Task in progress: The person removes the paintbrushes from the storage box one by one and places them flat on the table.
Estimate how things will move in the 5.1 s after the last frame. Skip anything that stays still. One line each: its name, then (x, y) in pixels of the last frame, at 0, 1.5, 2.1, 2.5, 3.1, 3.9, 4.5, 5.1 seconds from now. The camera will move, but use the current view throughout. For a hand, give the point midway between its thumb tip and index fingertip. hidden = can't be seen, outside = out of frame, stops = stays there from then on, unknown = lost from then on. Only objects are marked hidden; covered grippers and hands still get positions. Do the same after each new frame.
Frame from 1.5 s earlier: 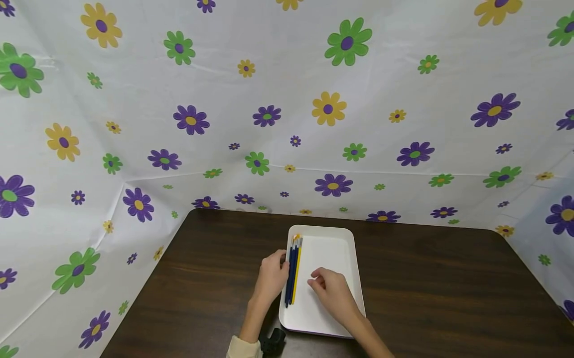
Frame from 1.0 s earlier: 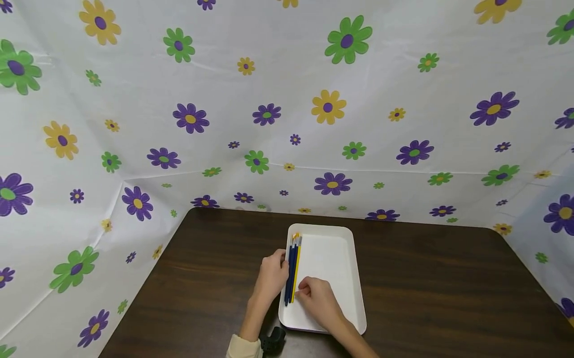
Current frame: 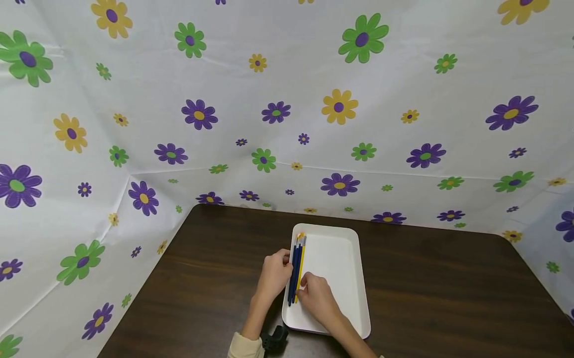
yellow paintbrush: (301, 268) (312, 268) (326, 258) (338, 255) (359, 257) (368, 265) (371, 269) (375, 273)
right hand: (303, 292) (321, 296) (338, 286) (349, 282) (370, 281) (379, 288) (383, 292) (386, 293)

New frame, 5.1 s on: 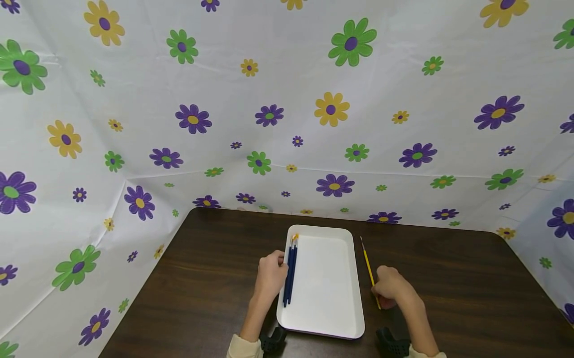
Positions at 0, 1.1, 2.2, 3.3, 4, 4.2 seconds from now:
right hand: (381, 292) (385, 294) (385, 293) (375, 272) (358, 271) (351, 272)

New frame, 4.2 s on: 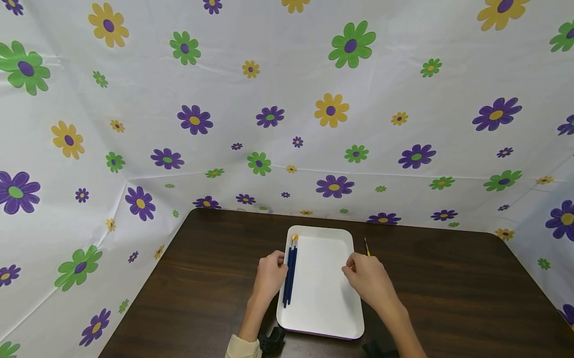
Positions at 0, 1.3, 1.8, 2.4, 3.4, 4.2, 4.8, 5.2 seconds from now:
dark blue paintbrush: hidden hidden hidden (292, 270) (293, 268) (299, 268) (300, 269) (304, 267)
right hand: (350, 272) (304, 290) (299, 295) (296, 295) (298, 295) (309, 299) (310, 300) (319, 296)

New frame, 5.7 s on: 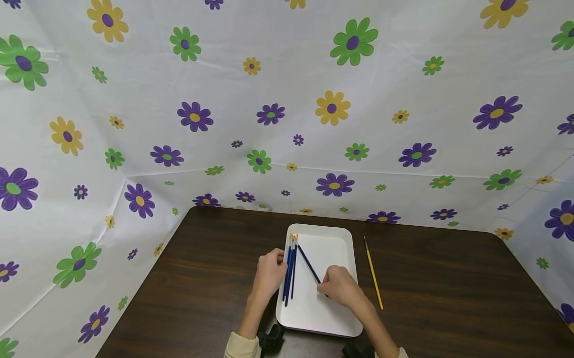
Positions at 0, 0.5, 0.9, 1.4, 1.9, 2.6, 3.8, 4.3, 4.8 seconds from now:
dark blue paintbrush: (309, 265) (320, 255) (335, 251) (367, 253) (375, 260) (380, 272) stops
right hand: (328, 292) (337, 285) (350, 280) (374, 277) (387, 284) (395, 301) (379, 275) (357, 269) (335, 277)

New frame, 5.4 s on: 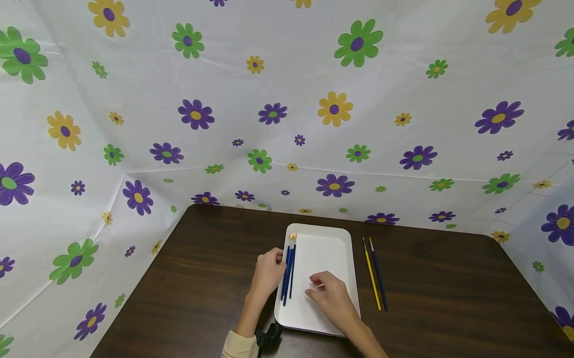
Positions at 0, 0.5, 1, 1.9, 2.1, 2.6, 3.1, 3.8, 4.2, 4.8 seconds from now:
dark blue paintbrush: (292, 266) (292, 266) (292, 266) (296, 265) (300, 265) (306, 263) (308, 265) (318, 249) (326, 247) (353, 240)
right hand: (312, 288) (307, 290) (298, 292) (303, 292) (310, 290) (319, 292) (326, 292) (337, 278) (345, 273) (369, 268)

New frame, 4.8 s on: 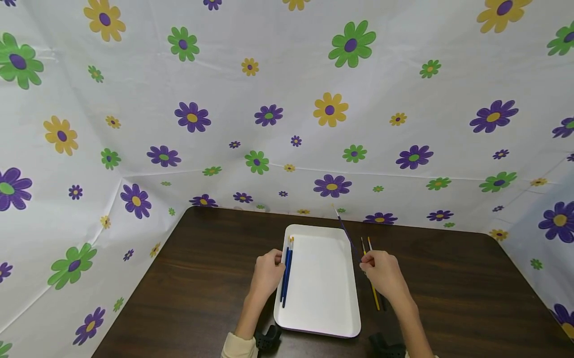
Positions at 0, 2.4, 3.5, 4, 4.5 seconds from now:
dark blue paintbrush: (351, 241) (390, 270) (386, 271) stops
right hand: (367, 268) (412, 293) (404, 297) (405, 291) (400, 283)

